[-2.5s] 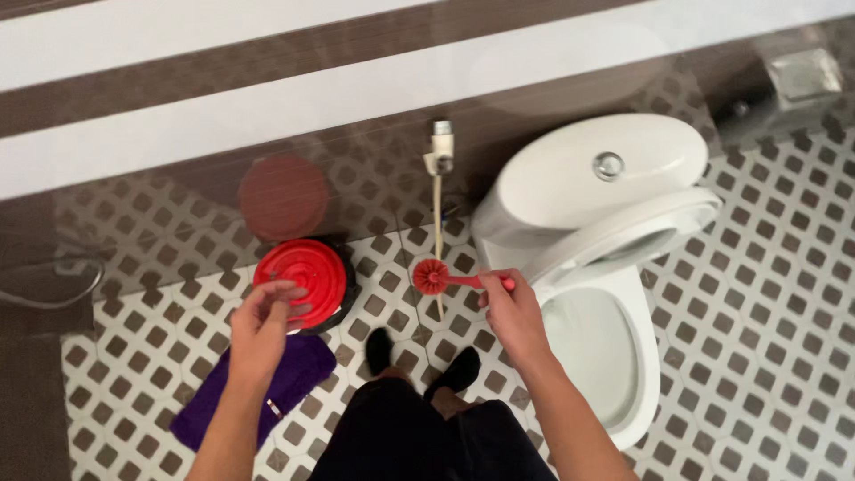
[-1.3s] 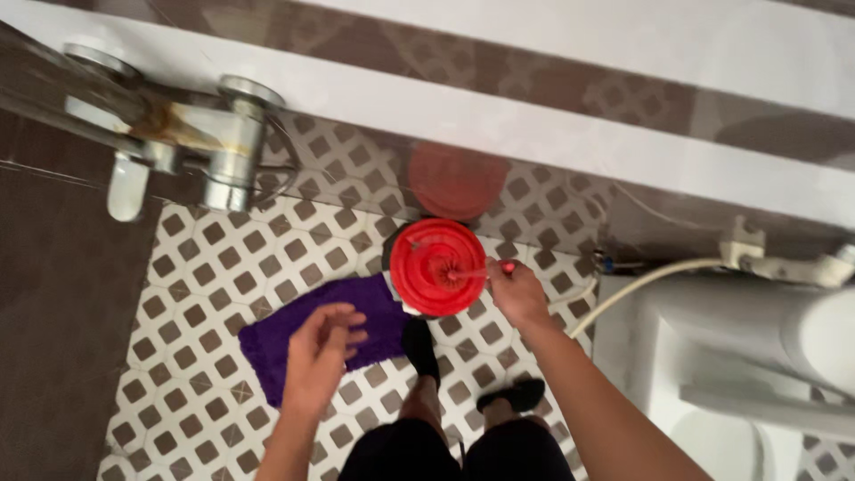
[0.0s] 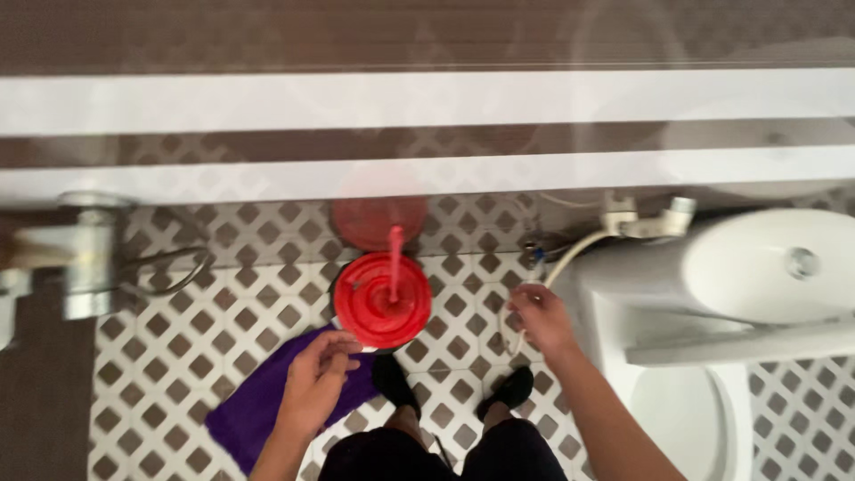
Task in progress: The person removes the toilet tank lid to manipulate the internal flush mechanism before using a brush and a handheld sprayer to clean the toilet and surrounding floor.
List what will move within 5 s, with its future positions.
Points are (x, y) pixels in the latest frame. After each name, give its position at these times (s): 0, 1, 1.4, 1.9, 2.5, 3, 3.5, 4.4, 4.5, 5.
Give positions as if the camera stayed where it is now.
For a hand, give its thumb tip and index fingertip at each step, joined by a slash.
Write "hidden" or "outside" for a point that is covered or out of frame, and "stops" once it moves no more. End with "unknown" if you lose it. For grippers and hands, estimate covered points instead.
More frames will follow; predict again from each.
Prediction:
white toilet seat cover: (745, 345) (760, 393) (775, 469) outside (677, 454) (787, 417) stops
white oval tank lid with chrome button: (788, 265) (788, 265) (788, 265) (788, 265) (788, 265) (788, 265) (765, 307) (832, 314) (829, 316) (822, 428)
left hand: (342, 354)/(353, 341) (663, 377)/(664, 373) (671, 406)/(668, 404) (651, 416)/(642, 416) (661, 399)/(659, 389) (605, 311)/(586, 297) (623, 270)/(593, 278) (699, 289)/(642, 293) (696, 289)/(639, 295) (691, 378)/(645, 354)
right hand: (515, 296)/(515, 290) (839, 409)/outside outside outside outside outside outside/(854, 351) outside outside outside

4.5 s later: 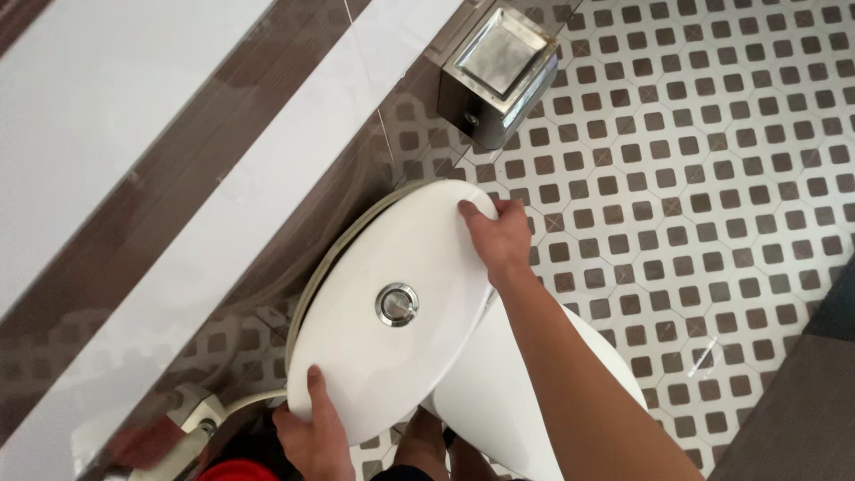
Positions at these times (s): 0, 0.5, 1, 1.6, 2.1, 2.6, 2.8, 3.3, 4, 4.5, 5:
white oval tank lid with chrome button: (394, 307) (497, 391) (564, 433) (553, 390) (556, 385) (557, 384) (558, 385) (565, 369) stops
gray fill valve adjustment screw: hidden (354, 339) (354, 339) (354, 339) (354, 339) (354, 339) (354, 339) (354, 339) (381, 341) stops
left hand: (315, 366)/(298, 405) (396, 436)/(366, 433) (476, 433)/(434, 435) (493, 365)/(450, 359) (496, 355)/(457, 347) (493, 353)/(463, 349) (493, 353)/(462, 347) (488, 381)/(475, 358) (399, 339)/(392, 323) (400, 335)/(389, 324) (405, 337)/(396, 318)
right hand: (464, 207)/(492, 211) (617, 288)/(610, 302) (688, 396)/(668, 407) (659, 396)/(639, 405) (663, 407)/(645, 416) (655, 393)/(664, 408) (638, 383)/(666, 393) (569, 340)/(574, 326) (456, 325)/(455, 314) stops

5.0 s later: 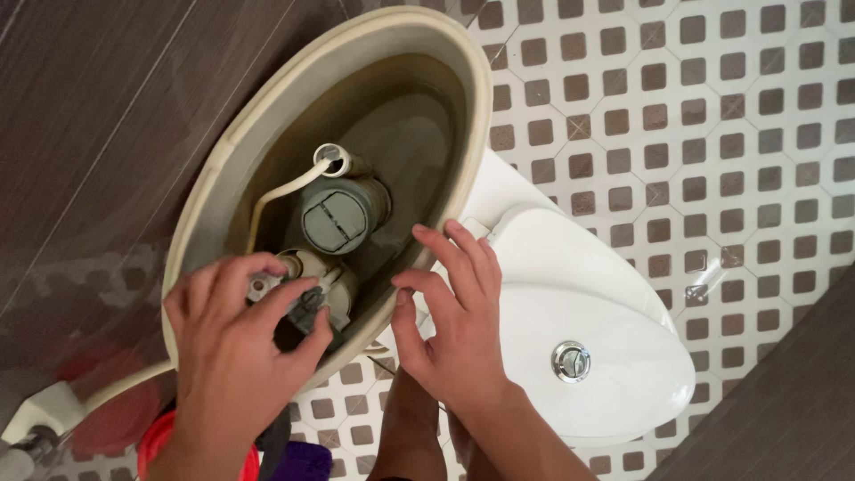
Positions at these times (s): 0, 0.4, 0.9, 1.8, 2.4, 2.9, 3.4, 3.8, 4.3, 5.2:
left hand: (322, 316)/(308, 286) (333, 306)/(311, 286) (333, 301)/(308, 289) (339, 296)/(310, 280) (335, 299)/(307, 283) (334, 299)/(310, 279) (321, 305)/(301, 292) (325, 304)/(308, 287) (323, 309)/(315, 288) (336, 305)/(316, 277)

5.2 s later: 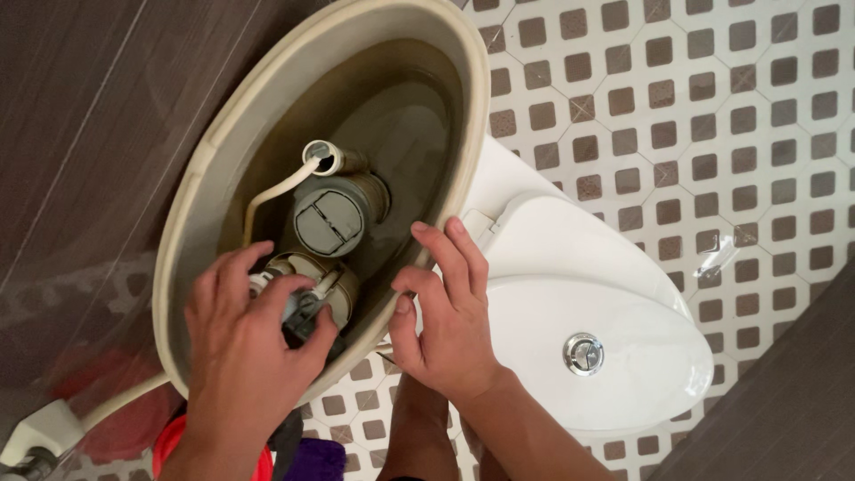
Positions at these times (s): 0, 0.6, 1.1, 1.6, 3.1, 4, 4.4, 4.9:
gray fill valve adjustment screw: (309, 306) (306, 305) (307, 296) (309, 294) (306, 292) (299, 296) (299, 290) (304, 285)
left hand: (325, 315)/(304, 287) (319, 317)/(298, 286) (310, 315)/(297, 297) (311, 309)/(293, 293) (312, 310)/(292, 285) (320, 284)/(297, 273) (301, 299)/(277, 296) (306, 305)/(290, 294)

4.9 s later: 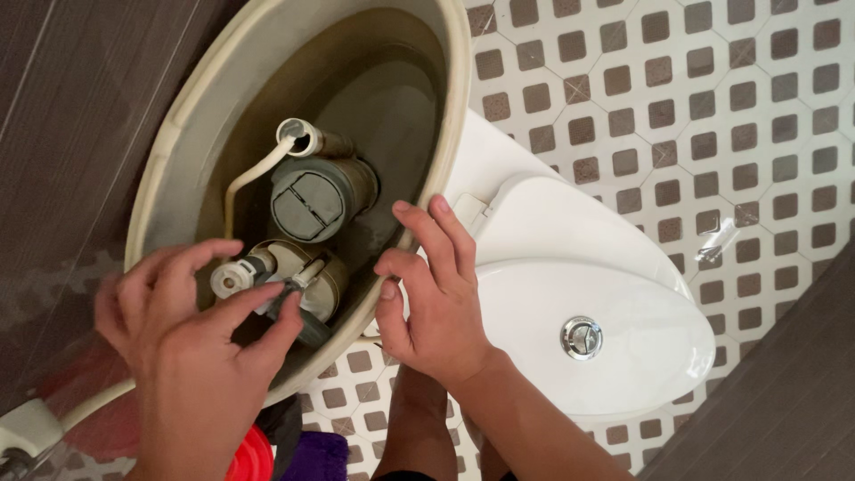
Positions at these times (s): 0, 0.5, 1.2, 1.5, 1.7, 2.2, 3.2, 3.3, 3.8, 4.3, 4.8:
white oval tank lid with chrome button: (580, 337) (580, 337) (580, 337) (580, 337) (580, 337) (580, 337) (580, 337) (580, 337) (580, 337) (580, 337) (566, 324)
gray fill valve adjustment screw: (290, 290) (293, 291) (287, 290) (289, 291) (289, 292) (296, 288) (296, 283) (294, 283) (282, 276) (249, 263) (249, 263)
left hand: (293, 310)/(275, 299) (292, 311)/(279, 287) (283, 309)/(268, 293) (281, 309)/(271, 289) (286, 308)/(277, 279) (289, 303)/(274, 285) (288, 304)/(273, 275) (284, 306)/(272, 278) (285, 299)/(267, 280) (363, 382)/(361, 361) (435, 292)/(410, 294)
right hand: (394, 283)/(384, 268) (394, 283)/(385, 266) (394, 278)/(383, 263) (393, 276)/(384, 262) (393, 277)/(384, 263) (394, 277)/(385, 262) (393, 274)/(382, 259) (393, 274)/(382, 259) (388, 283)/(374, 265) (493, 281)/(484, 254) (644, 321)/(706, 316)

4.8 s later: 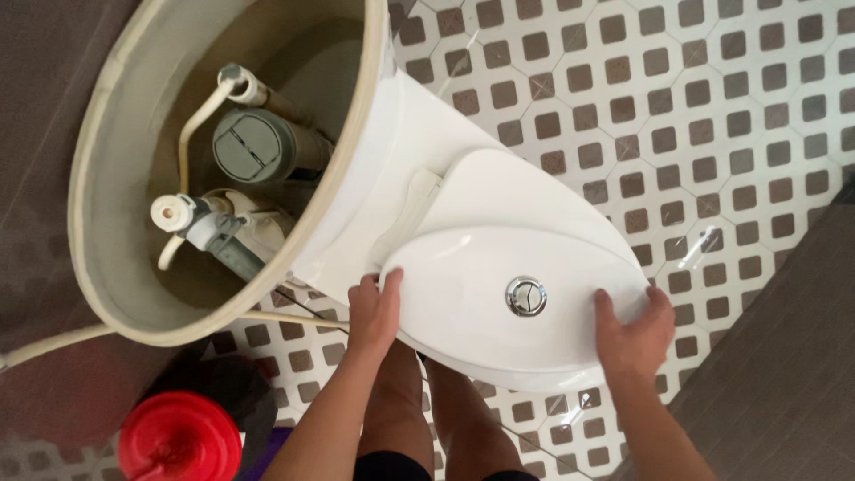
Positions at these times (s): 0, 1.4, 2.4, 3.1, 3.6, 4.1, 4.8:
white oval tank lid with chrome button: (522, 297) (464, 400) (98, 235) (154, 124) (68, 80) (152, 130) (111, 114)
left hand: (399, 269)/(378, 276) (293, 398)/(289, 385) outside/(33, 368) (86, 272)/(122, 300) outside/(59, 284) (92, 279)/(125, 314) (42, 278)/(76, 311)
right hand: (598, 294)/(656, 287) (667, 342)/(633, 341) outside outside outside outside outside

